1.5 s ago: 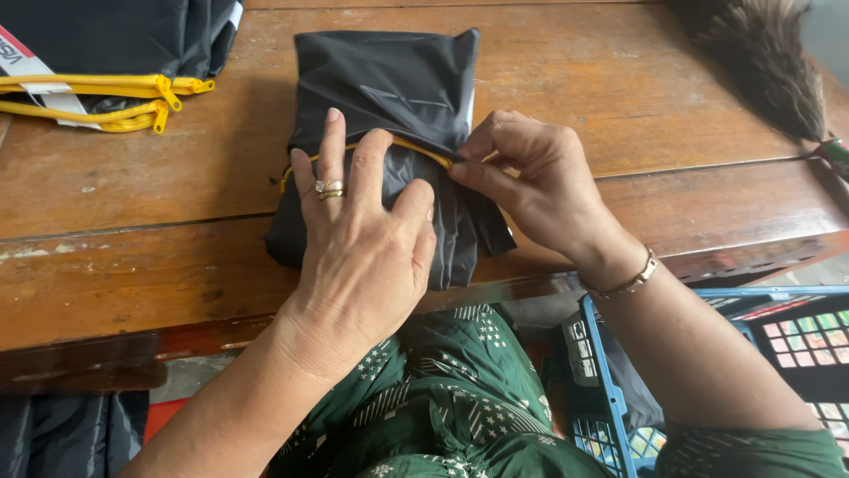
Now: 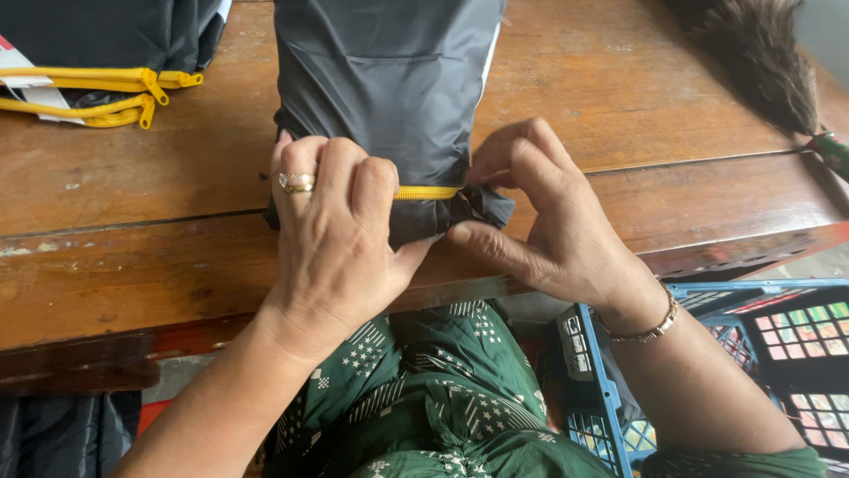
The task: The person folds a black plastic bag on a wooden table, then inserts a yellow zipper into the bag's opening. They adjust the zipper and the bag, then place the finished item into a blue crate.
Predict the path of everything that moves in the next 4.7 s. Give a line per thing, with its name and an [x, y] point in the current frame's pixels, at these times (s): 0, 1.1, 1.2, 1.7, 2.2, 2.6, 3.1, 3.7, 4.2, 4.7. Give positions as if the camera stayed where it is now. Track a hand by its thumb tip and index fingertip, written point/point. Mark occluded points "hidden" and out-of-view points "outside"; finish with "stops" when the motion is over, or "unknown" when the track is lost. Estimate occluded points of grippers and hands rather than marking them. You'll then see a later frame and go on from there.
black pouch with yellow zipper: [385, 100] [421, 76] [414, 78] [406, 69] [422, 47] [428, 58] [429, 69] [416, 107] [405, 115] [394, 109]
folded black plastic bundle: [424, 219] hidden hidden hidden [466, 149] [448, 165] [443, 155] [447, 172] [436, 193] [446, 192]
left hand: [455, 239]/[385, 197] [380, 218]/[293, 113] [389, 230]/[321, 93] [396, 186]/[364, 132] [414, 166]/[359, 72] [425, 150]/[356, 120] [422, 147]/[352, 159] [417, 186]/[368, 107] [400, 212]/[376, 185] [390, 183]/[393, 194]
right hand: [461, 230]/[474, 197] [469, 188]/[465, 137] [465, 194]/[456, 128] [439, 171]/[433, 140] [495, 105]/[483, 81] [491, 112]/[480, 158] [498, 102]/[468, 159] [483, 219]/[500, 125] [478, 210]/[494, 161] [452, 231]/[455, 148]

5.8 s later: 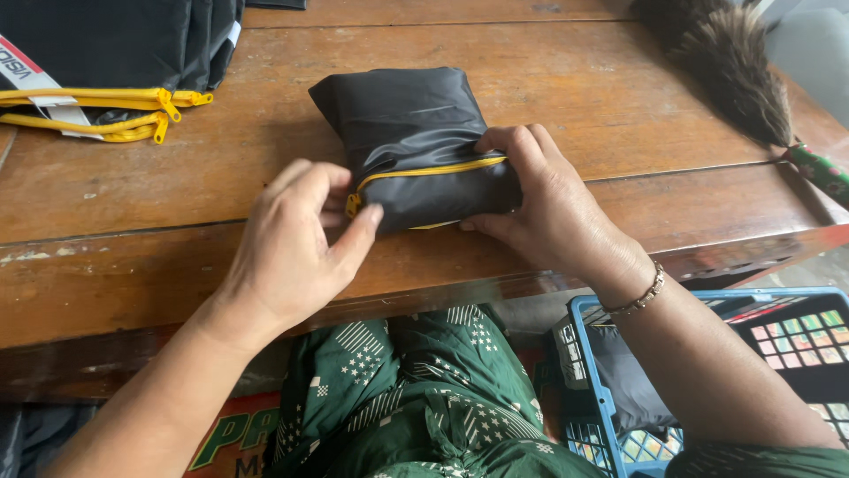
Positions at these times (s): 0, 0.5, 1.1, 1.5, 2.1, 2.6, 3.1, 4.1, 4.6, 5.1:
black pouch with yellow zipper: [411, 133] [410, 145] [430, 146] [439, 157] [424, 161] [494, 156] [448, 207] [438, 161] [439, 134] [407, 153]
folded black plastic bundle: [431, 197] [444, 200] [430, 152] [432, 142] [447, 81] [308, 79] hidden hidden hidden hidden
left hand: [374, 214]/[354, 198] [391, 224]/[356, 231] [345, 153]/[344, 122] [312, 123]/[332, 79] [376, 83]/[362, 68] [486, 200]/[471, 144] [526, 117]/[477, 111] [381, 103]/[387, 104] [374, 23]/[358, 69] [373, 44]/[354, 88]
right hand: [469, 233]/[485, 152] [469, 229]/[491, 160] [498, 196]/[522, 117] [516, 151]/[544, 105] [554, 103]/[531, 63] [595, 62]/[581, 70] [567, 190]/[619, 86] [554, 204]/[522, 97] [501, 139]/[549, 127] [514, 144]/[506, 97]

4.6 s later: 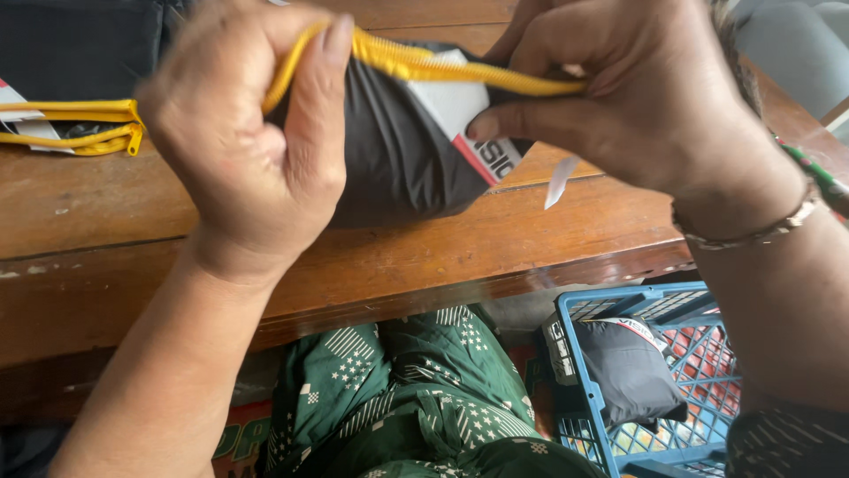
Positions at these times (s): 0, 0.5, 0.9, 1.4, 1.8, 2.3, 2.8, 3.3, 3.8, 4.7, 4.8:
black pouch with yellow zipper: [405, 139] [377, 159] [366, 187] [374, 245] [435, 195] [443, 163] [425, 155] [435, 148] [448, 146] [497, 193] [497, 187]
folded black plastic bundle: hidden hidden [422, 109] [341, 239] [407, 227] [464, 217] [486, 205] [510, 193] [524, 179] hidden hidden
left hand: [327, 32]/[317, 78] [334, 52]/[318, 96] [406, 166]/[385, 113] [456, 234]/[396, 178] [426, 219]/[411, 184] [434, 240]/[457, 132] [426, 312]/[443, 181] [421, 216]/[474, 174] [453, 236]/[479, 181] [474, 275]/[475, 179] [450, 253]/[462, 171]
right hand: [469, 142]/[515, 129] [484, 147]/[474, 100] [485, 152]/[477, 135] [493, 213]/[495, 202] [479, 218]/[508, 249] [552, 193]/[541, 214] [479, 222]/[466, 199] [470, 276]/[491, 245] [440, 262]/[452, 246] [588, 135]/[606, 155] [615, 107]/[638, 119]

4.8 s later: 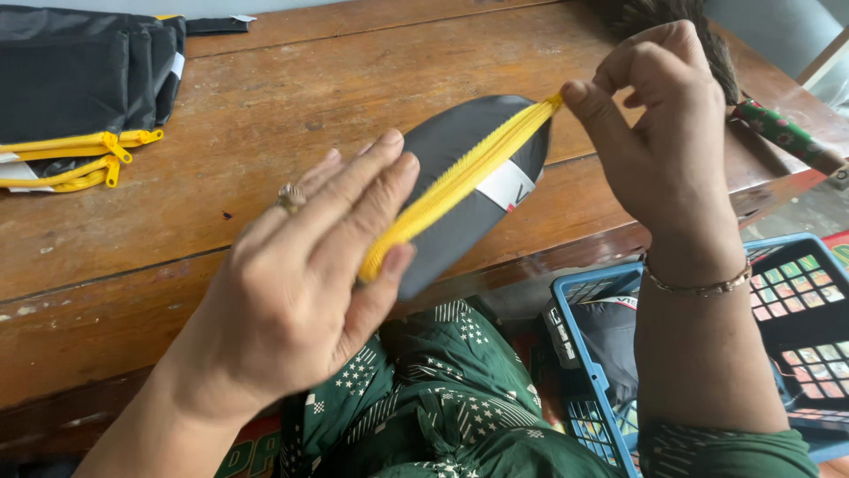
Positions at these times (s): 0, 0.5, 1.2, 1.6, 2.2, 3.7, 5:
black pouch with yellow zipper: [458, 186] [364, 187] [375, 222] [392, 226] [440, 226] [631, 328] hidden
left hand: [410, 258]/[410, 176] [216, 58]/[230, 86] [397, 177]/[357, 116] [379, 171]/[328, 112] [379, 258]/[360, 249] [627, 418]/[615, 368] [15, 177]/[26, 136]
right hand: [572, 93]/[594, 103] [431, 112]/[420, 90] [387, 199]/[371, 132] [407, 203]/[410, 141] [504, 224]/[492, 169] [681, 311]/[676, 313] [115, 186]/[118, 163]

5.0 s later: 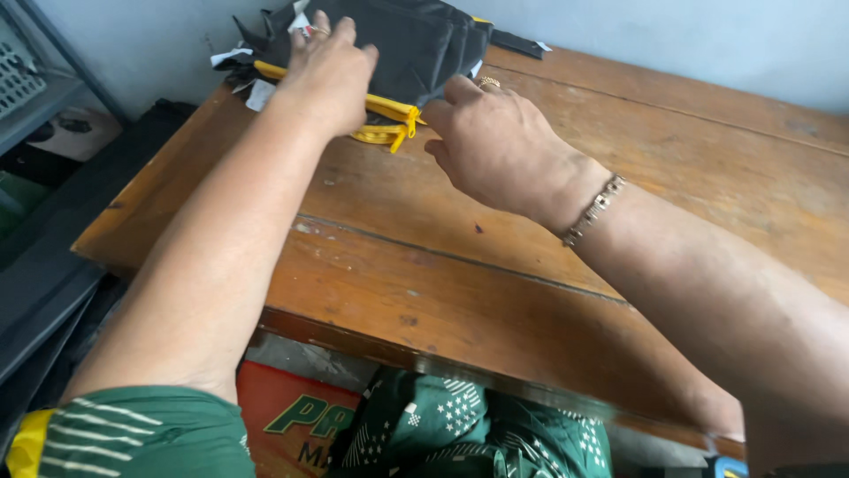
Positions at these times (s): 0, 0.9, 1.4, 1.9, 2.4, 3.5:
left hand: [346, 107]/[366, 80] [30, 283]/[17, 306] [138, 356]/[82, 359] [47, 371]/outside [29, 365]/[19, 362] outside
right hand: [434, 158]/[446, 142] [331, 418]/[320, 384] [317, 443]/[305, 417] [250, 420]/[248, 417] [284, 421]/[277, 412] [308, 447]/[289, 420]

